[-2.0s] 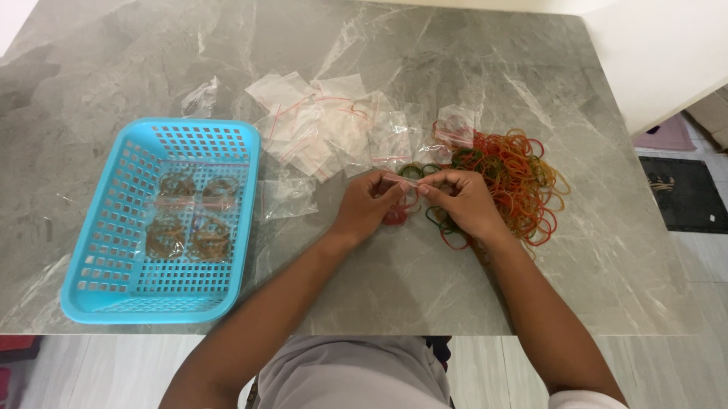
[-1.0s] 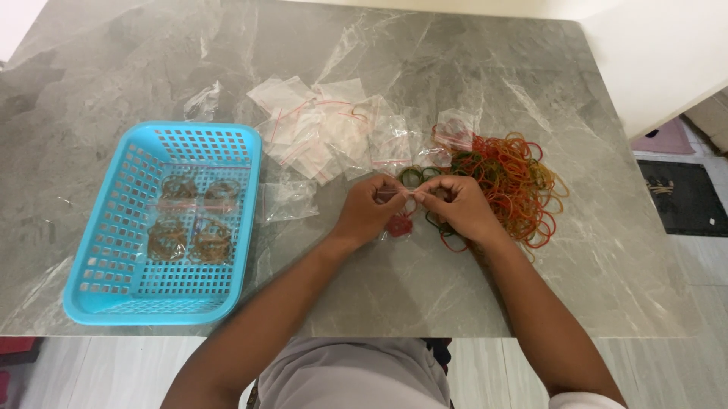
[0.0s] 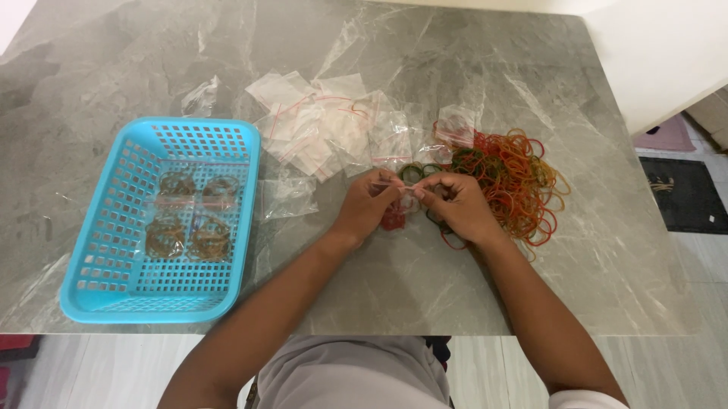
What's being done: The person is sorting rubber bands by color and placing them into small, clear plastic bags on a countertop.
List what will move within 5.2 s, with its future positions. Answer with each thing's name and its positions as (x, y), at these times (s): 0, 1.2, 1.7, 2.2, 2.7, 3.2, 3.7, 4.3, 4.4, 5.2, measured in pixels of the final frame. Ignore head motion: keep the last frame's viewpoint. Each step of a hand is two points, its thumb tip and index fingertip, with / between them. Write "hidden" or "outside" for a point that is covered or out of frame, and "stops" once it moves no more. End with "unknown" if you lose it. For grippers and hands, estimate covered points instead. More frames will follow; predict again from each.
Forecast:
small clear zip bag of red rubber bands: (395, 209) (401, 212) (403, 212) (402, 199) (404, 197) (401, 184) (403, 182) (385, 177) (384, 181) (404, 214)
left hand: (402, 190)/(405, 189) (404, 188)/(406, 187) (409, 190)/(409, 188) (405, 180)/(401, 178) (400, 175)/(396, 176) (383, 159)/(379, 163) (379, 158)/(376, 162) (358, 156)/(356, 157) (362, 159)/(360, 160) (406, 193)/(403, 192)
right hand: (418, 191)/(417, 189) (422, 189)/(421, 190) (418, 192)/(414, 187) (404, 196)/(402, 193) (413, 187)/(412, 200) (434, 172)/(427, 173) (436, 169)/(428, 176) (408, 199)/(407, 203) (403, 203)/(405, 206) (412, 187)/(411, 187)

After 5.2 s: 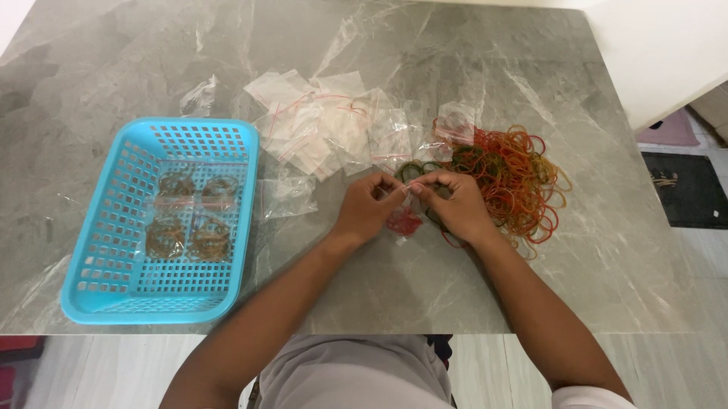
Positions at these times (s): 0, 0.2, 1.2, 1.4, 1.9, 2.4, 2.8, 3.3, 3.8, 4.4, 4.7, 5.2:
small clear zip bag of red rubber bands: (404, 212) (405, 212) (404, 215) (404, 215) (403, 217) (409, 211) (412, 206) (414, 202) (415, 202) (419, 210) stops
right hand: (412, 185)/(411, 185) (413, 187)/(410, 187) (412, 189)/(410, 188) (412, 188)/(412, 189) (412, 188)/(409, 189) (419, 180)/(416, 185) (427, 173)/(423, 180) (430, 174)/(425, 177) (410, 186)/(410, 192) (413, 189)/(416, 197) (409, 194)/(413, 193) (410, 191)/(411, 192)

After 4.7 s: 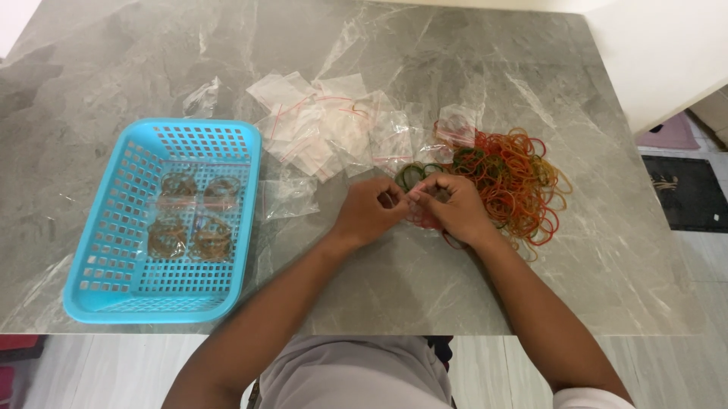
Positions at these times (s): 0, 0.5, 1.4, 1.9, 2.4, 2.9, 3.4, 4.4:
small clear zip bag of red rubber bands: (421, 211) (419, 211) (419, 214) (415, 218) (425, 202) (426, 202) (425, 203) (433, 195)
right hand: (410, 194)/(414, 194) (412, 192)/(413, 192) (412, 189)/(412, 185) (411, 193)/(411, 193) (426, 178)/(424, 183) (433, 175)/(429, 183) (431, 175)/(429, 182) (447, 165)/(443, 171)

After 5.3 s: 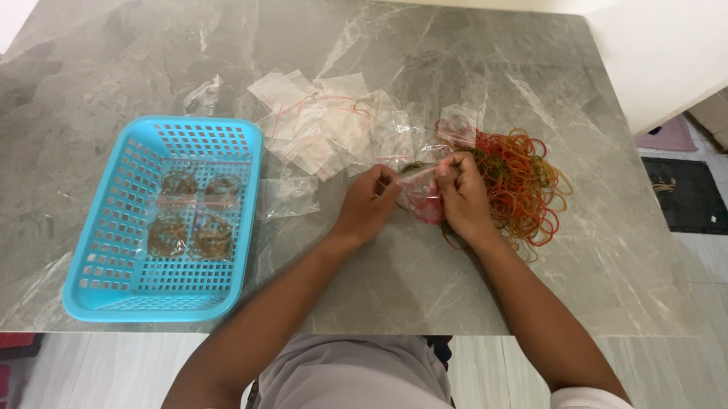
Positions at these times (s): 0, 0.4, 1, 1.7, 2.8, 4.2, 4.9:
small clear zip bag of red rubber bands: (423, 194) (393, 184) (388, 182) (415, 181) (412, 168) (413, 167) (380, 176)
left hand: (398, 181)/(397, 187) (367, 161)/(370, 164) (358, 157)/(362, 159) (413, 185)/(404, 188) (401, 177)/(391, 161) (390, 179)/(398, 167) (349, 194)/(362, 179)
right hand: (442, 164)/(440, 166) (409, 199)/(412, 188) (414, 203)/(415, 191) (413, 192)/(414, 184) (440, 168)/(459, 136) (445, 170)/(438, 157) (417, 191)/(408, 169)

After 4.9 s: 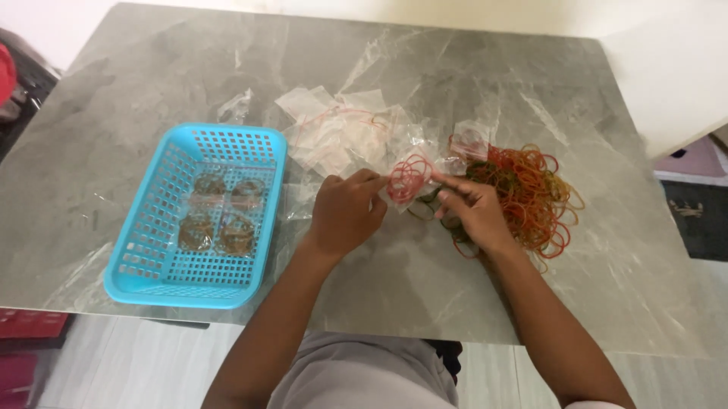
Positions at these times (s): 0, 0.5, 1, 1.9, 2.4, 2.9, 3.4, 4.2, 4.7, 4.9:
small clear zip bag of red rubber bands: (408, 180) (264, 220) (104, 226) (79, 224) (71, 236) (69, 236) (255, 191) stops
empty small clear zip bag: (300, 201) (300, 201) (300, 201) (300, 201) (300, 201) (300, 201) (300, 201) (364, 188) (423, 192) (421, 197)
left hand: (377, 195)/(391, 181) (264, 252)/(276, 227) (172, 253)/(174, 236) (195, 274)/(163, 255) (202, 278)/(159, 258) (196, 275)/(156, 265) (238, 258)/(183, 216) (388, 221)/(365, 170) (428, 175)/(423, 167) (424, 151)/(422, 162)
right hand: (443, 196)/(436, 175) (348, 231)/(335, 202) (243, 237)/(219, 206) (206, 261)/(183, 229) (201, 267)/(168, 243) (199, 270)/(173, 245) (214, 241)/(198, 206) (380, 195)/(372, 181) (429, 164)/(423, 174) (439, 166)/(435, 164)

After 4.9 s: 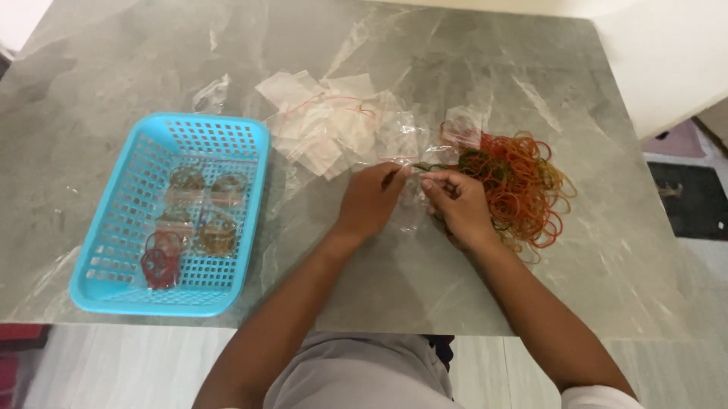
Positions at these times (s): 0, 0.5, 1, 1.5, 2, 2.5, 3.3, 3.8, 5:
empty small clear zip bag: (411, 202) (414, 202) (424, 203) (427, 198) (427, 192) (423, 193) (427, 189) (430, 200) (431, 207)
left hand: (409, 168)/(408, 177) (406, 165)/(408, 169) (421, 169)/(423, 177) (421, 161)/(424, 165) (406, 159)/(408, 158) (418, 157)/(418, 159) (414, 156)/(413, 159) (447, 191)/(436, 187) (442, 202)/(443, 190)
right hand: (425, 183)/(421, 179) (433, 186)/(432, 181) (446, 190)/(443, 186) (433, 207)/(435, 189) (454, 192)/(446, 187) (440, 202)/(440, 191) (447, 191)/(446, 183) (445, 193)/(446, 188) (441, 196)/(446, 195)

